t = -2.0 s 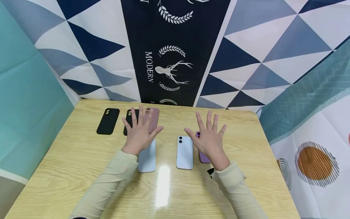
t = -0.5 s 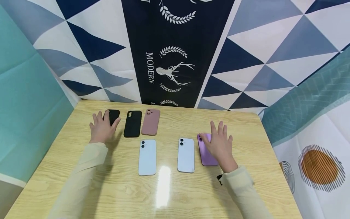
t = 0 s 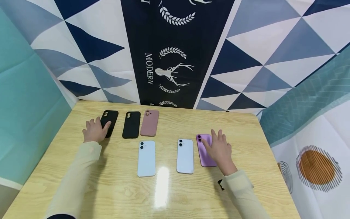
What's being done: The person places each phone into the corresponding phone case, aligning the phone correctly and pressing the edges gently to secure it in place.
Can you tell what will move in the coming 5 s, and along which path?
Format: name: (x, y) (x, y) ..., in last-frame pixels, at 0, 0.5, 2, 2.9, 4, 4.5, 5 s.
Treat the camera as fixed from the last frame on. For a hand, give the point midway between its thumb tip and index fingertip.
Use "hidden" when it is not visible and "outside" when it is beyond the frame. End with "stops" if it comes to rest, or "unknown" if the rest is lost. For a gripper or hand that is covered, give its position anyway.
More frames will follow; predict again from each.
black phone case: (107, 123) (107, 123) (109, 123) (108, 123) (109, 124) (111, 121) (116, 121)
left hand: (110, 119) (109, 123) (110, 127) (106, 126) (105, 126) (108, 124) (112, 124)
right hand: (214, 134) (215, 137) (210, 149) (213, 146) (217, 144) stops

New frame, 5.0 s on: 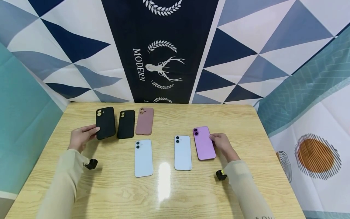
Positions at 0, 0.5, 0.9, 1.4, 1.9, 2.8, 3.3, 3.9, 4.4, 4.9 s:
black phone case: (106, 123) (114, 123) (124, 123) (135, 124) (150, 128) (164, 129) (169, 128) (172, 130) stops
purple phone: (204, 143) (204, 140) (202, 139) (199, 137) (196, 135) (189, 132) (184, 130) (184, 130) stops
left hand: (104, 126) (113, 126) (120, 126) (132, 127) (147, 130) (161, 131) (166, 131) (169, 132) stops
right hand: (216, 136) (215, 134) (214, 132) (211, 130) (209, 128) (202, 125) (195, 123) (193, 124) (190, 124) (189, 124)

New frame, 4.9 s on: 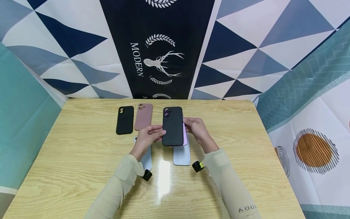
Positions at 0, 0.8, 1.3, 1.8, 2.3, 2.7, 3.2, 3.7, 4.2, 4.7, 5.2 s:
black phone case: (173, 126) (173, 127) (172, 127) (171, 127) (171, 131) (171, 134) (164, 124) (156, 115) (154, 114) stops
purple phone: (180, 127) (176, 127) (172, 127) (171, 127) (171, 131) (171, 134) (164, 124) (156, 115) (154, 114) stops
left hand: (170, 129) (170, 130) (169, 129) (173, 134) (169, 130) (171, 134) (164, 127) (158, 120) (156, 119) stops
right hand: (188, 120) (187, 121) (183, 121) (182, 121) (180, 123) (179, 124) (182, 122) (176, 126) stops

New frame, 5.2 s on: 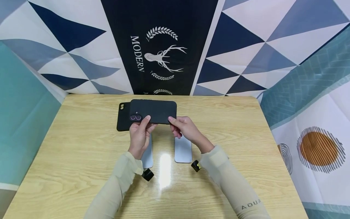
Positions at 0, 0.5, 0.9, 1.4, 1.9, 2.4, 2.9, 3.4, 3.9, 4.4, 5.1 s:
black phone case: (153, 112) (154, 112) (157, 111) (158, 114) (159, 117) (163, 125) (164, 130) (166, 125) (169, 116) (169, 110) (163, 110)
purple phone: (153, 112) (154, 112) (157, 111) (158, 114) (159, 117) (163, 125) (164, 130) (166, 125) (169, 116) (169, 110) (163, 110)
left hand: (155, 116) (156, 116) (158, 116) (158, 117) (158, 118) (163, 121) (168, 125) (164, 120) (167, 124) (167, 121) (157, 117)
right hand: (177, 125) (174, 127) (175, 125) (179, 121) (176, 117) (176, 118) (180, 115) (185, 114) (192, 108) (191, 108) (189, 119)

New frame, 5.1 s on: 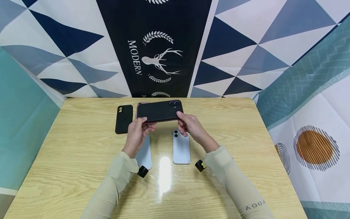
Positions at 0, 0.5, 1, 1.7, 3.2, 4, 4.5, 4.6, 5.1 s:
black phone case: (160, 111) (157, 110) (154, 112) (153, 111) (157, 112) (167, 110) (174, 109) (175, 109) (177, 109)
purple phone: (160, 111) (157, 110) (154, 112) (153, 111) (157, 112) (167, 110) (174, 109) (175, 109) (177, 109)
left hand: (154, 119) (159, 115) (170, 119) (170, 117) (170, 118) (158, 115) (165, 117) (165, 117) (169, 119)
right hand: (186, 120) (181, 121) (178, 124) (180, 123) (177, 122) (188, 116) (176, 121) stops

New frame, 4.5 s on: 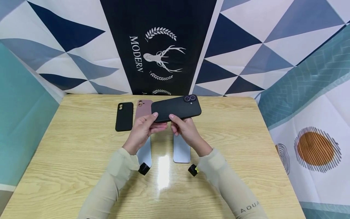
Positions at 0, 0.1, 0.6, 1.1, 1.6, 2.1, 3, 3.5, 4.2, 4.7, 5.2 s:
black phone case: (176, 108) (177, 108) (180, 108) (180, 108) (176, 101) (175, 107) (171, 117) (172, 116) (172, 113) (170, 111) (170, 111)
purple phone: (176, 108) (177, 108) (180, 108) (180, 108) (176, 101) (175, 107) (171, 117) (172, 116) (172, 113) (170, 111) (170, 111)
left hand: (166, 116) (167, 116) (171, 118) (172, 119) (173, 116) (177, 125) (166, 118) (168, 120) (169, 117) (168, 115) (169, 114)
right hand: (178, 120) (178, 119) (179, 120) (177, 121) (182, 110) (185, 109) (183, 114) (186, 113) (186, 113) (183, 111) (183, 112)

